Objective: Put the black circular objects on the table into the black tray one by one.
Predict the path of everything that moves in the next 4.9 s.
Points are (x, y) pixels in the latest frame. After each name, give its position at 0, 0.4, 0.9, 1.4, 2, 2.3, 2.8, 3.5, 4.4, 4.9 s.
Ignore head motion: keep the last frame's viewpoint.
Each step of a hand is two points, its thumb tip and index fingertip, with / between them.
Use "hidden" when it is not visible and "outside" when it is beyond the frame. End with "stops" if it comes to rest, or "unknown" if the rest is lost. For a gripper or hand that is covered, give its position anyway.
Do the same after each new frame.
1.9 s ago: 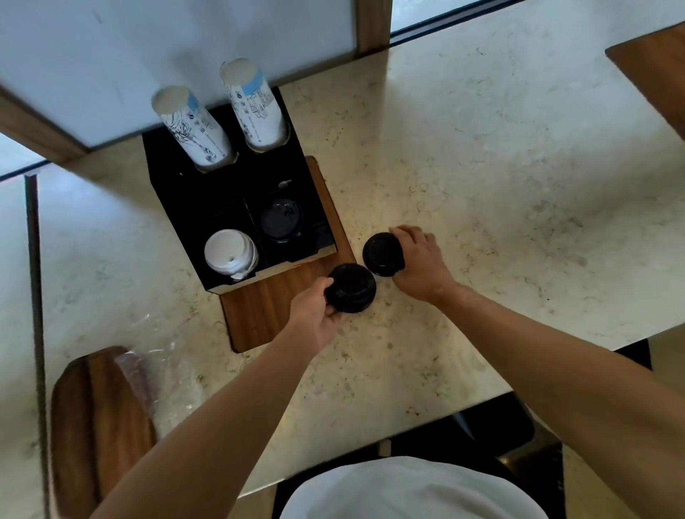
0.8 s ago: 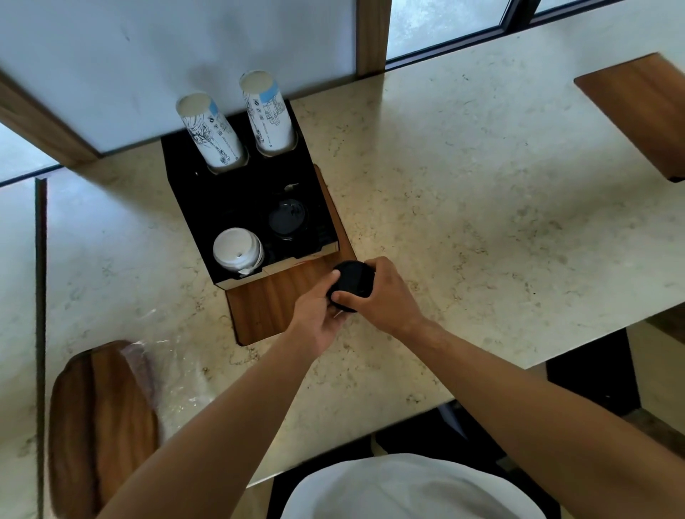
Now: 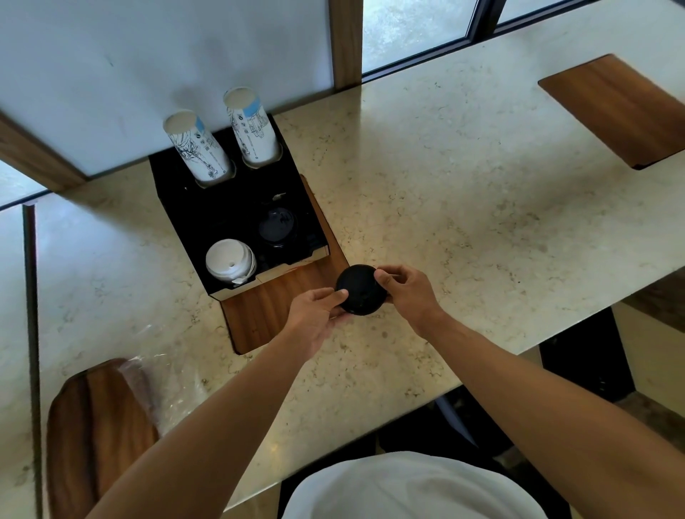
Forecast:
black round cup lid: (361, 289) (338, 280) (280, 229) (269, 216) (274, 219) (274, 220) (276, 222) stops
left hand: (346, 295)/(339, 293) (316, 287)/(314, 286) (264, 245)/(261, 245) (259, 234)/(264, 244) (261, 234)/(259, 241) (263, 236)/(253, 230) (268, 235)/(255, 230) (270, 243)/(261, 230) (271, 244)/(251, 228) (248, 274)/(231, 259)
right hand: (376, 273)/(378, 273) (356, 273)/(354, 266) (301, 213)/(301, 208) (285, 204)/(281, 194) (291, 207)/(291, 202) (291, 208)/(291, 203) (291, 216)/(293, 203) (292, 224)/(293, 209) (291, 222)/(299, 214) (291, 244)/(296, 224)

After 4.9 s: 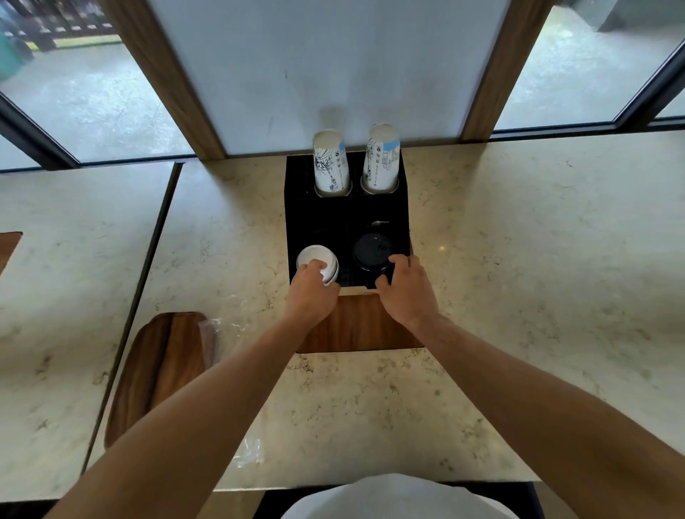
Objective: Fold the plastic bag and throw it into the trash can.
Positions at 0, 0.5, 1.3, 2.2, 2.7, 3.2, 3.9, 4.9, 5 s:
clear plastic bag: (233, 358) (233, 358) (243, 391) (258, 375) (320, 363) (352, 367) (363, 364) (355, 364) (354, 360)
left hand: (333, 285)/(322, 265) (286, 323)/(275, 307) (202, 399)/(199, 404) (227, 376)/(223, 380) (288, 369)/(277, 363) (323, 375)/(328, 371) (326, 378)/(341, 368) (329, 374)/(322, 364) (327, 371)/(330, 368)
right hand: (382, 273)/(392, 256) (340, 315)/(348, 299) (256, 375)/(262, 374) (263, 360)/(266, 369) (330, 358)/(328, 355) (369, 368)/(366, 366) (387, 368)/(375, 363) (367, 379)/(367, 355) (366, 380)/(366, 354)

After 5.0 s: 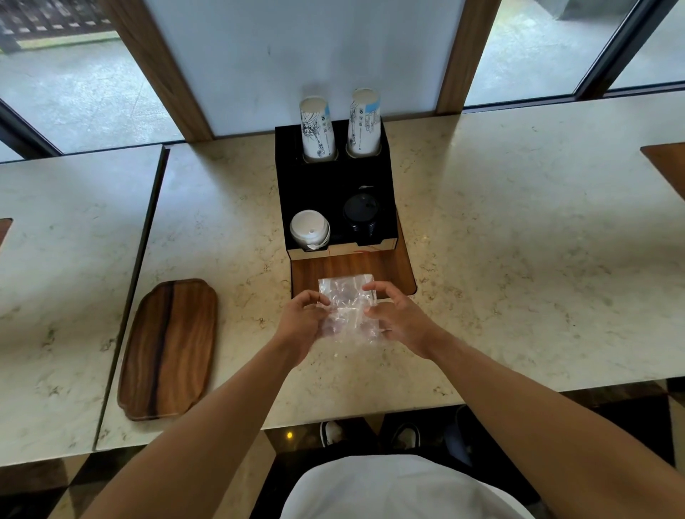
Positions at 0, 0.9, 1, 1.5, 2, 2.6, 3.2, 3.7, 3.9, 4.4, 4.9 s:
clear plastic bag: (350, 309) (352, 316) (352, 314) (349, 303) (351, 310) (354, 312) (355, 298) (358, 301) (358, 307) (356, 321) (371, 331)
left hand: (327, 314)/(329, 310) (338, 330)/(338, 295) (337, 329)/(337, 293) (330, 304)/(337, 299) (329, 304)/(332, 307) (346, 318)/(342, 318) (343, 302)/(346, 303) (342, 315)/(354, 296) (339, 314)/(355, 304) (348, 325)/(347, 306) (363, 327)/(364, 319)
right hand: (363, 312)/(361, 292) (367, 318)/(365, 290) (367, 315)/(367, 289) (371, 309)/(364, 291) (372, 300)/(369, 296) (360, 304)/(367, 282) (361, 305)/(365, 305) (369, 308)/(361, 288) (380, 297)/(364, 297) (363, 327)/(363, 307) (381, 339)/(380, 316)

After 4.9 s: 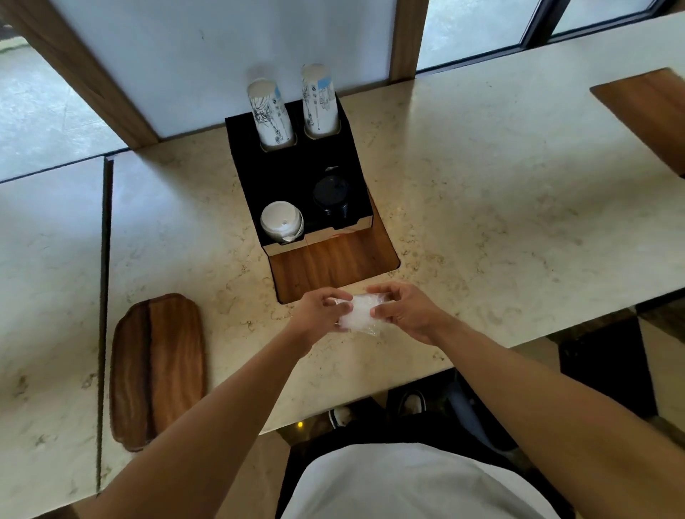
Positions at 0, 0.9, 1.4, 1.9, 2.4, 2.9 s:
clear plastic bag: (362, 312) (547, 371) (606, 408) (531, 399) (476, 392) (485, 385)
left hand: (353, 310)/(353, 301) (523, 370)/(533, 355) (581, 396)/(598, 388) (517, 391)/(527, 390) (474, 383)/(474, 384) (478, 380)/(480, 375)
right hand: (373, 318)/(368, 295) (551, 384)/(557, 355) (619, 425)/(626, 399) (541, 412)/(544, 397) (477, 396)/(486, 390) (485, 392)/(488, 389)

